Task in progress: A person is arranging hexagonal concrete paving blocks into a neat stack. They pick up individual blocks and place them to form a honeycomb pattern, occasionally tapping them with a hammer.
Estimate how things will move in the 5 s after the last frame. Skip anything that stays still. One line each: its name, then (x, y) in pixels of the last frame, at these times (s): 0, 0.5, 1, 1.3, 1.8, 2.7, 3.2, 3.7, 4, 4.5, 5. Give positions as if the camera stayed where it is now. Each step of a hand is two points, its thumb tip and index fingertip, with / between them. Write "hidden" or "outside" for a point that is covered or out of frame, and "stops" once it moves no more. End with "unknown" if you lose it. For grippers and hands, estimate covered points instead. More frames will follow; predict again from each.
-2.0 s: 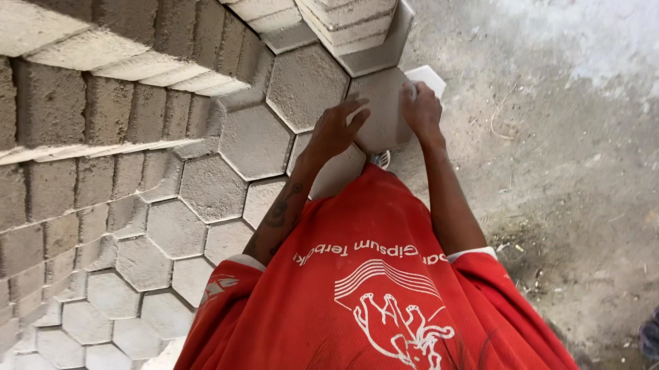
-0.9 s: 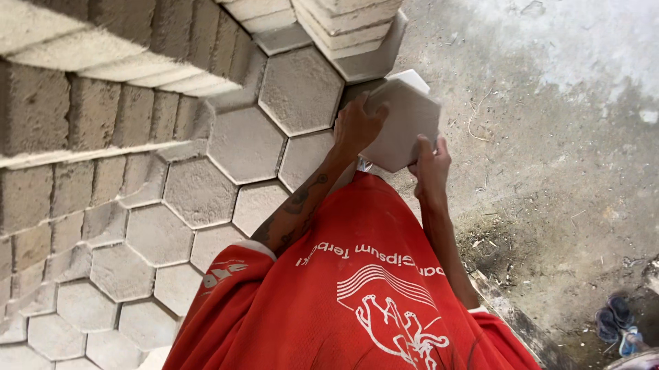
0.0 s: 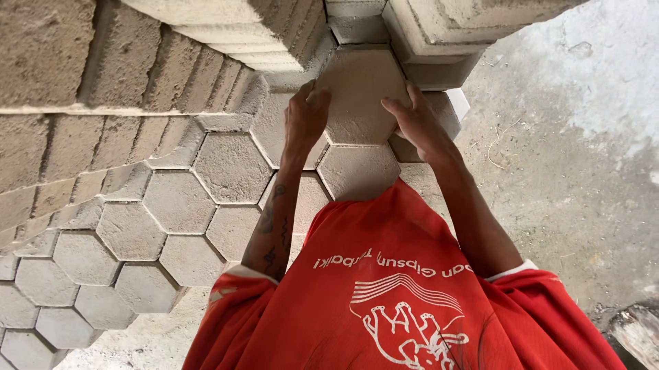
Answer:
grey hexagonal concrete paving block: (360, 97) (358, 81) (353, 55) (353, 49) (356, 52) stops
grey hexagonal concrete paving block: (438, 116) (438, 116) (438, 116) (438, 116) (438, 116) (438, 116) (438, 116) (438, 116) (438, 116) (448, 137) (451, 149)
left hand: (327, 89)/(318, 82) (323, 98)/(321, 110) (314, 78)/(321, 84) (317, 89)/(312, 71) (363, 101)/(326, 63) (338, 106)/(326, 74) (363, 80)/(329, 56) (333, 101)/(306, 74) (345, 126)/(309, 107) (431, 159)/(425, 139) (429, 127)/(417, 110)
right hand: (380, 98)/(403, 83) (392, 113)/(394, 114) (389, 78)/(389, 80) (351, 107)/(358, 67) (416, 119)/(424, 96) (380, 100)/(384, 64) (395, 103)/(392, 70) (368, 99)/(392, 62) (432, 106)/(451, 85) (460, 125)/(457, 136) (453, 170)/(461, 172)

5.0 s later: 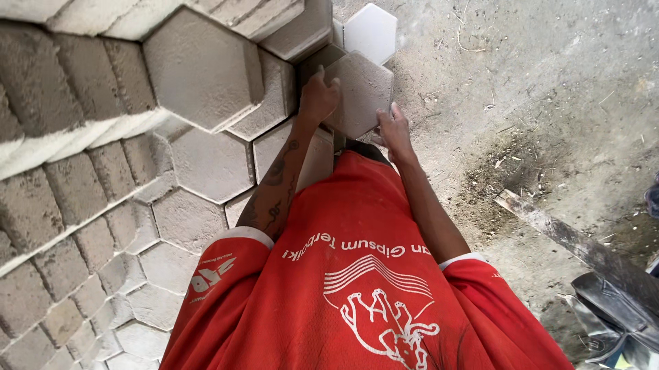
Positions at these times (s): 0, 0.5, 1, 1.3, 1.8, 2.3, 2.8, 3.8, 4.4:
grey hexagonal concrete paving block: (357, 95) (372, 96) (274, 140) (158, 171) (132, 140) (142, 125) (147, 128) (158, 123) (185, 105)
left hand: (336, 79)/(319, 67) (351, 73)/(334, 63) (263, 142)/(242, 112) (183, 169)/(168, 145) (139, 156)/(149, 135) (267, 160)/(231, 125) (196, 184)/(151, 148) (168, 150)/(132, 135) (199, 150)/(203, 138)
right hand: (379, 111)/(395, 104) (383, 107)/(403, 104) (341, 119)/(357, 76) (219, 122)/(233, 72) (209, 114)/(210, 47) (258, 81)/(264, 51) (201, 140)/(181, 106) (176, 120)/(134, 84) (226, 110)/(242, 98)

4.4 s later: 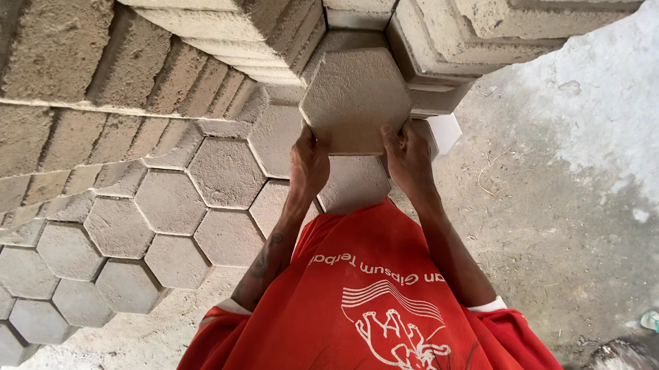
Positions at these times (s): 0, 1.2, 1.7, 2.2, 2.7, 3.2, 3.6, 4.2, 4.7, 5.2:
grey hexagonal concrete paving block: (356, 101) (355, 78) (356, 31) stops
grey hexagonal concrete paving block: (424, 136) (424, 136) (424, 136) (424, 136) (405, 152) (413, 169) (415, 171) (419, 178) (461, 211) (419, 187)
left hand: (326, 134)/(326, 126) (324, 109)/(334, 106) (352, 202)/(355, 186) (385, 246)/(389, 234) (410, 212)/(406, 209) (405, 196)/(385, 190) (415, 192)/(391, 189) (408, 197)/(387, 187) (438, 228)/(409, 211) (381, 222)/(345, 187)
right hand: (383, 126)/(387, 122) (387, 118)/(391, 98) (408, 216)/(408, 197) (426, 213)/(431, 201) (433, 137)/(439, 131) (436, 181)/(439, 180) (429, 160)/(435, 147) (436, 164)/(439, 154) (493, 206)/(497, 185) (480, 216)/(486, 164)

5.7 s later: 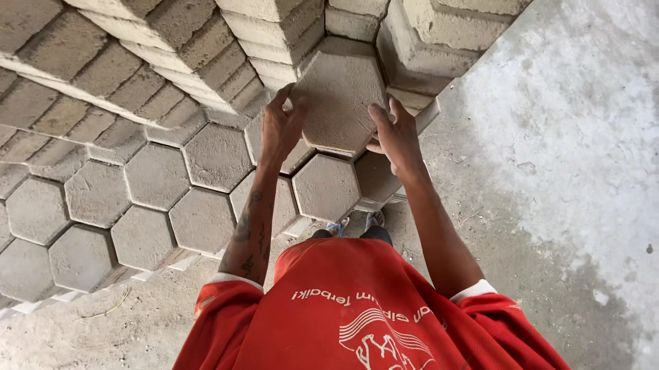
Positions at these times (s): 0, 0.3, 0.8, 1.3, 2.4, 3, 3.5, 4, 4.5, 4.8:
grey hexagonal concrete paving block: (338, 103) (341, 90) (342, 83) (341, 85) (339, 85) (343, 89) (342, 82) (343, 58) stops
left hand: (308, 100)/(298, 85) (306, 85)/(304, 80) (308, 75)/(306, 73) (348, 120)/(361, 94) (350, 130)/(346, 91) (321, 85)/(294, 71) (318, 95)/(305, 85) (315, 62)/(302, 55) (316, 69)/(308, 58) (316, 71)/(300, 59)
right hand: (371, 103)/(390, 98) (377, 90)/(371, 95) (372, 92)/(394, 76) (396, 115)/(415, 107) (371, 109)/(386, 101) (377, 111)/(400, 87) (356, 113)/(366, 107) (363, 97)/(374, 88) (356, 88)/(366, 79) (359, 92)/(370, 85)

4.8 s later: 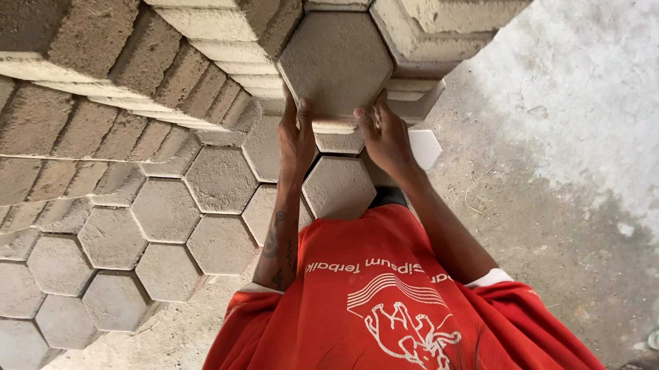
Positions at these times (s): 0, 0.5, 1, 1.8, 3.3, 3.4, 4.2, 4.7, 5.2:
grey hexagonal concrete paving block: (336, 64) (326, 45) stops
grey hexagonal concrete paving block: (384, 162) (384, 162) (384, 162) (383, 157) (388, 172) (387, 170) (439, 198) (367, 140) (345, 108)
left hand: (309, 96)/(287, 79) (369, 173)/(359, 156) (401, 193)/(397, 188) (387, 183)/(382, 186) (378, 197)/(363, 192) (382, 192)/(364, 186) (413, 210)/(392, 194) (317, 142)/(303, 126) (305, 93)/(291, 97)
right hand: (359, 106)/(369, 91) (410, 166)/(409, 150) (436, 188)/(431, 183) (403, 148)/(403, 154) (394, 150)/(398, 147) (396, 150)/(398, 149) (473, 192)/(472, 182) (423, 150)/(428, 119) (386, 120)/(418, 86)

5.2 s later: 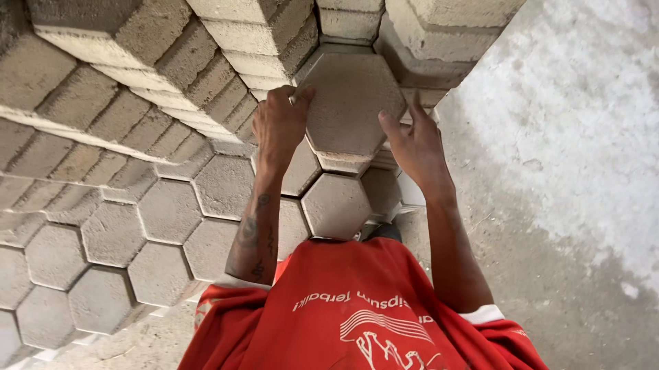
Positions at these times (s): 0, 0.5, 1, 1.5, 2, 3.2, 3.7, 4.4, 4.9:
grey hexagonal concrete paving block: (349, 104) (348, 95) (345, 60) (342, 54) (345, 62) (342, 52) stops
left hand: (316, 89)/(304, 97) (334, 152)/(293, 109) (329, 115)/(293, 74) (331, 110)/(288, 68) (323, 116)/(296, 84) (336, 86)/(303, 58) (317, 94)/(316, 66) (366, 100)/(364, 73) (322, 78)/(314, 50)
right hand: (384, 108)/(413, 89) (359, 148)/(390, 106) (357, 115)/(383, 85) (355, 102)/(394, 61) (357, 126)/(371, 81) (405, 115)/(410, 97) (346, 107)/(345, 74) (374, 97)/(374, 63) (373, 91)/(376, 60)

